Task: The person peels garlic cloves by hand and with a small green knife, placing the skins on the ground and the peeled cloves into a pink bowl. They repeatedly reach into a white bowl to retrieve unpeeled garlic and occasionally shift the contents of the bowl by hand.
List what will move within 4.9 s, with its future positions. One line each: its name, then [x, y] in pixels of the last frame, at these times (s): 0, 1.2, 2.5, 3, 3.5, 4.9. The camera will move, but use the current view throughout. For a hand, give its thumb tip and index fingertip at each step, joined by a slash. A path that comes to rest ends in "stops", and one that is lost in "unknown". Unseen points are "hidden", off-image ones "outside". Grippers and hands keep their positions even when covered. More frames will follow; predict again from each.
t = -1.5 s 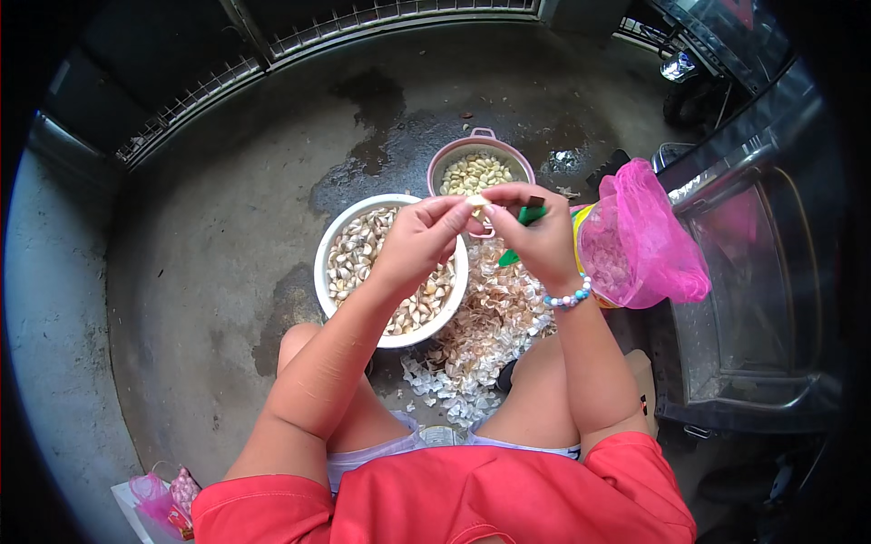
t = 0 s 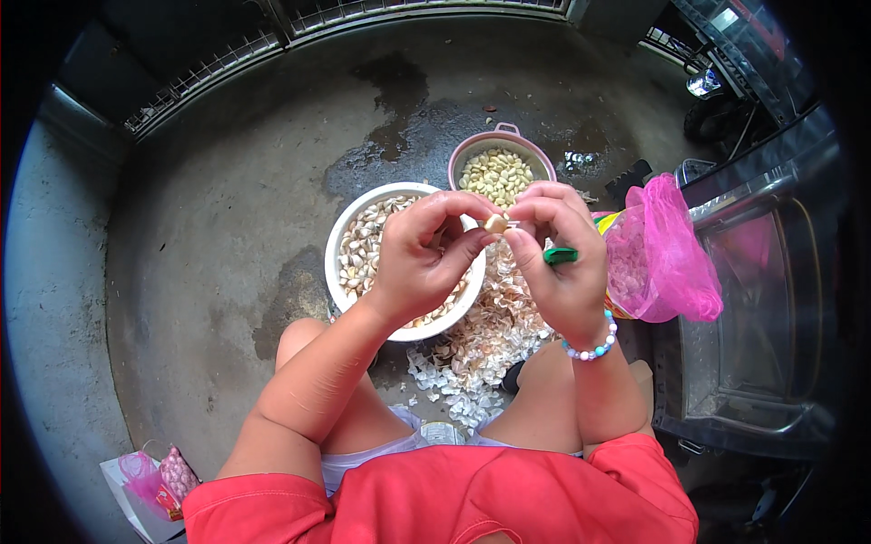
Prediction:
green utility knife: [559, 254] [573, 223] [501, 227] [478, 227] [519, 196] [479, 204]
garlic clove: [495, 223] [518, 184] hidden hidden hidden hidden
garlic clove: hidden hidden [429, 216] [438, 208] [441, 190] [457, 191]
left hand: [487, 238]/[485, 218] [517, 180]/[513, 177] [400, 160]/[455, 164] [414, 172]/[456, 175] [432, 192]/[442, 177] [454, 201]/[450, 189]
right hand: [519, 232]/[520, 224] [558, 234]/[561, 219] [469, 228]/[471, 208] [449, 227]/[456, 209] [511, 214]/[512, 172] [485, 206]/[476, 185]

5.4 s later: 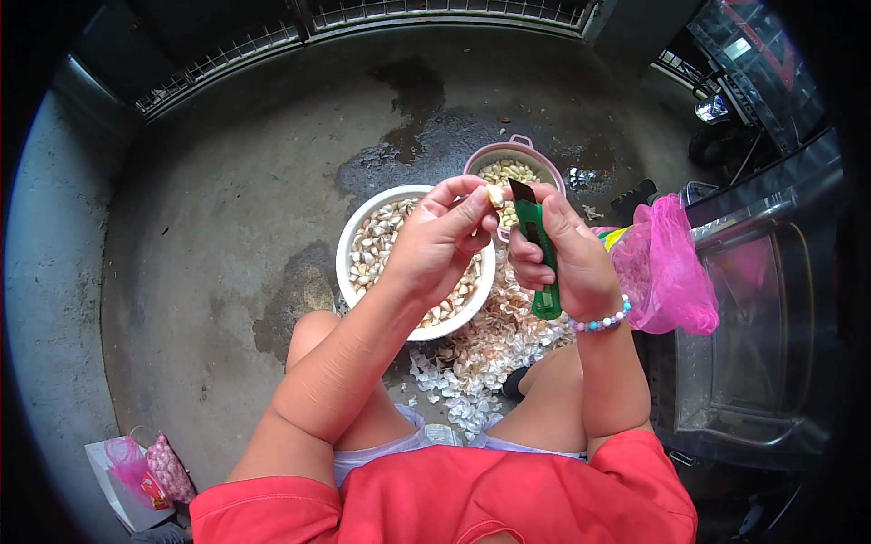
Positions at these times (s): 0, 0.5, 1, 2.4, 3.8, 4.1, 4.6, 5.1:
green utility knife: [536, 245] [529, 251] [589, 245] [498, 229] [496, 202] [568, 201] [552, 225] [557, 226]
small garlic clove: hidden hidden hidden hidden hidden [531, 192] [523, 205] [527, 214]
left hand: [479, 189]/[492, 180] [493, 214]/[499, 189] [485, 204]/[502, 186] [451, 192]/[458, 168] [468, 207]/[483, 167] [523, 202]/[524, 179] [519, 206]/[525, 201] [528, 214]/[529, 203]
right hand: [554, 198]/[515, 193] [538, 206]/[503, 209] [580, 236]/[584, 235] [498, 241]/[494, 239] [480, 210]/[471, 193] [527, 200]/[526, 192] [551, 233]/[539, 198] [544, 230]/[540, 202]

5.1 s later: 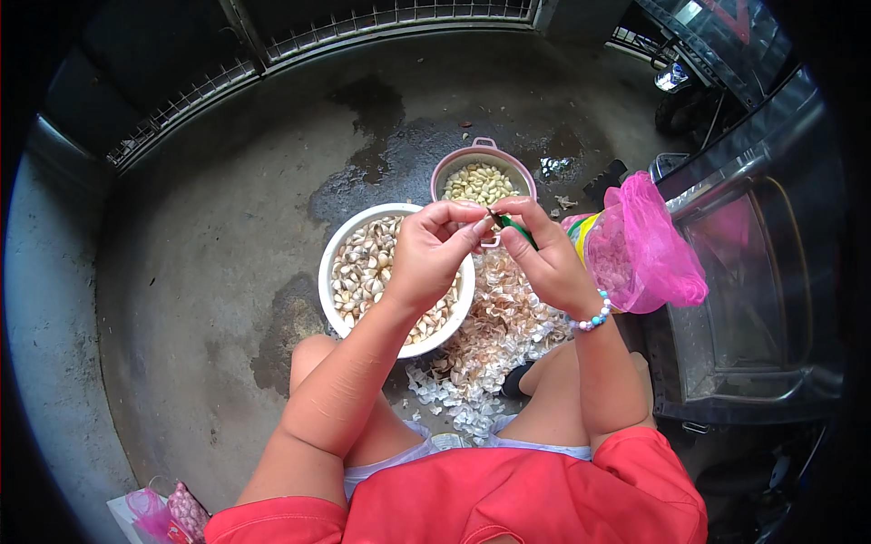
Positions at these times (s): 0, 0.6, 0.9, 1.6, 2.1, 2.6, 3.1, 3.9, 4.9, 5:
green utility knife: [516, 230] [528, 264] [565, 243] [534, 236] [595, 221] [610, 229] [575, 225] [524, 238] [541, 238] [540, 236]
small garlic clove: [485, 223] [485, 219] [489, 223] [497, 230] [509, 229] [521, 228] [534, 227] [491, 218] [501, 233] [498, 233]
garlic clove: hidden hidden hidden hidden [566, 201] [584, 211] hidden hidden hidden hidden
left hand: [485, 223]/[486, 212] [477, 219]/[483, 208] [482, 223]/[486, 213] [490, 213]/[492, 212] [503, 200]/[507, 193] [530, 302]/[524, 298] [536, 234]/[535, 220] [492, 232]/[493, 207] [494, 245]/[497, 229] [492, 245]/[495, 228]
right hand: [504, 236]/[496, 209] [516, 222]/[496, 213] [534, 259]/[545, 242] [499, 242]/[506, 229] [566, 210]/[571, 196] [580, 214]/[585, 204] [539, 239]/[539, 229] [532, 253]/[523, 223] [515, 241]/[511, 236] [514, 240]/[509, 233]

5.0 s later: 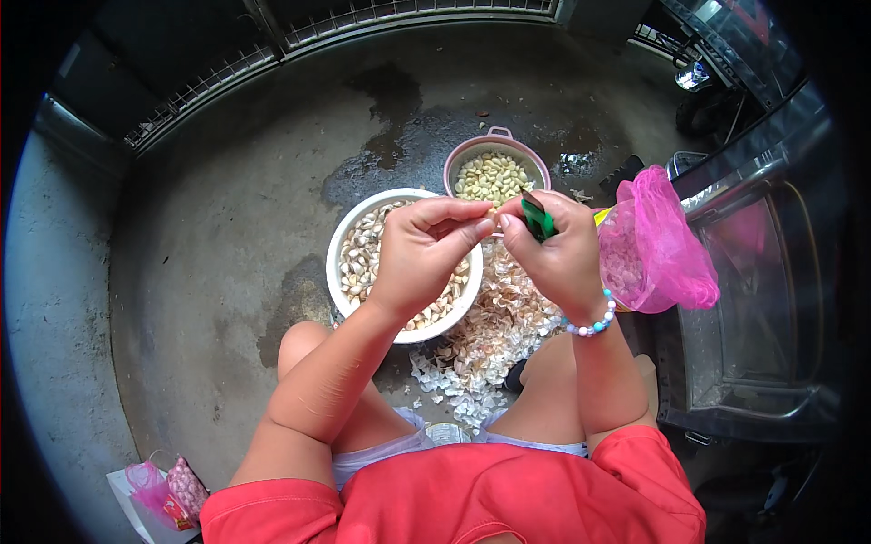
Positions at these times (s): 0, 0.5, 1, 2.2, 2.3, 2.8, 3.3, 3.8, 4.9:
green utility knife: [538, 219] [533, 213] [527, 217] [540, 207] [535, 212] [493, 215] [524, 217] [522, 200] [531, 204]
small garlic clove: [494, 214] [488, 212] [484, 212] [490, 203] [491, 202] [475, 198] [478, 198] hidden hidden
left hand: [487, 226]/[492, 209] [477, 229]/[482, 217] [473, 230]/[476, 218] [481, 213]/[486, 195] [482, 210]/[487, 197] [474, 209]/[476, 189] [467, 200]/[475, 192] [481, 214]/[477, 182] [475, 211]/[468, 180]
right hand: [510, 221]/[507, 215] [504, 221]/[498, 215] [502, 220]/[501, 213] [504, 214]/[503, 210] [506, 215]/[503, 206] [489, 212]/[494, 200] [483, 212]/[486, 201] [489, 189]/[482, 199] [491, 197]/[491, 199]

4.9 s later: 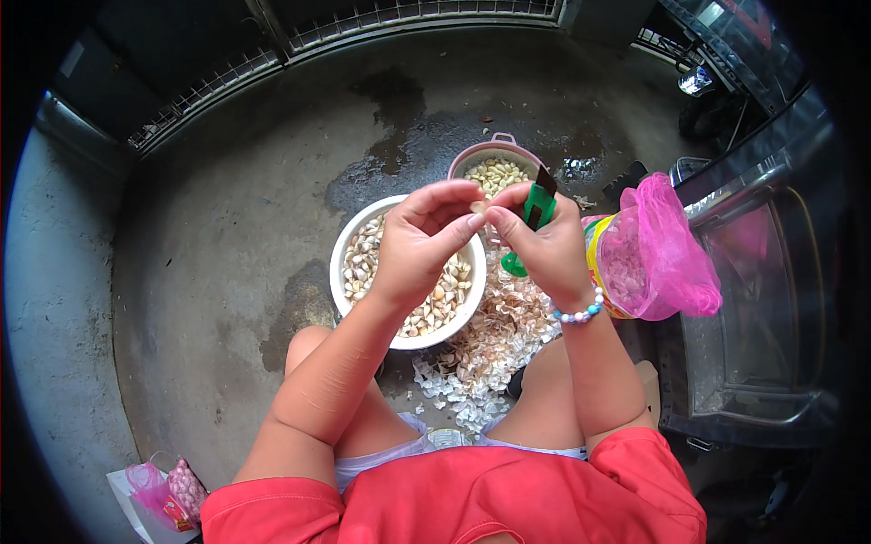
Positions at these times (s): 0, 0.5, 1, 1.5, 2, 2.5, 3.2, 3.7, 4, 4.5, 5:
green utility knife: [535, 215] [542, 204] [547, 219] [487, 227] [489, 224] [491, 219] [562, 220] [573, 208] [558, 226] [482, 277] [439, 255]
garlic clove: [479, 207] [475, 210] [473, 204] [461, 201] [457, 198] [457, 196] [467, 203] [490, 192] hidden hidden hidden
left hand: [479, 221]/[472, 190] [476, 218]/[482, 204] [462, 206]/[477, 191] [448, 203]/[465, 186] [448, 200]/[461, 186] [445, 198]/[458, 181] [456, 202]/[467, 186] [494, 194]/[491, 188] [494, 175]/[481, 159] [377, 260]/[354, 248] [408, 226]/[400, 222]
right hand: [496, 208]/[495, 209] [513, 190]/[510, 194] [504, 223]/[506, 208] [480, 246]/[479, 200] [481, 239]/[474, 197] [485, 232]/[474, 195] [530, 233]/[544, 217] [565, 225]/[567, 216] [570, 245]/[559, 239] [470, 267]/[464, 250] [445, 263]/[434, 254]

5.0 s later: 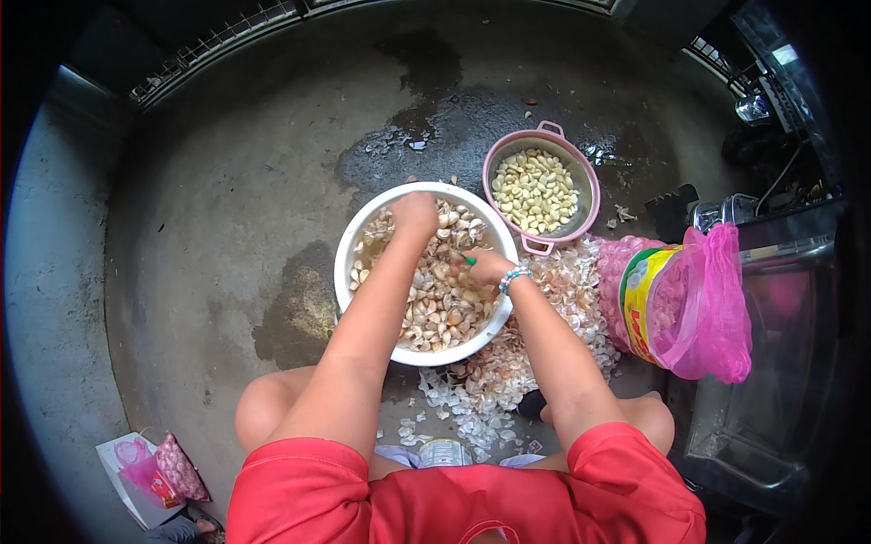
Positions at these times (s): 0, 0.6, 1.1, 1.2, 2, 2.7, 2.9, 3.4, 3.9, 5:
green utility knife: [470, 260] [497, 250] [490, 304] [492, 293] [567, 279] [593, 323] [588, 320] [643, 339] [651, 338] [622, 311]
large garlic clove: hidden hidden hidden hidden [505, 253] [547, 320] [553, 288] [555, 270] [591, 319] [573, 296]
left hand: [436, 220]/[427, 213] [434, 225]/[437, 219] [444, 270]/[446, 266] [435, 285]/[437, 278] [490, 268]/[506, 251] [540, 324]/[559, 297] [542, 303]/[556, 269] [537, 267]/[546, 256] [577, 326]/[584, 294] [568, 301]/[578, 266]
right hand: [476, 271]/[463, 257] [495, 266]/[492, 251] [479, 288]/[476, 283] [479, 280]/[478, 273] [550, 285]/[544, 268] [564, 335]/[566, 316] [558, 331]/[571, 311] [615, 349]/[632, 331] [614, 339]/[611, 322] [589, 297]/[594, 291]

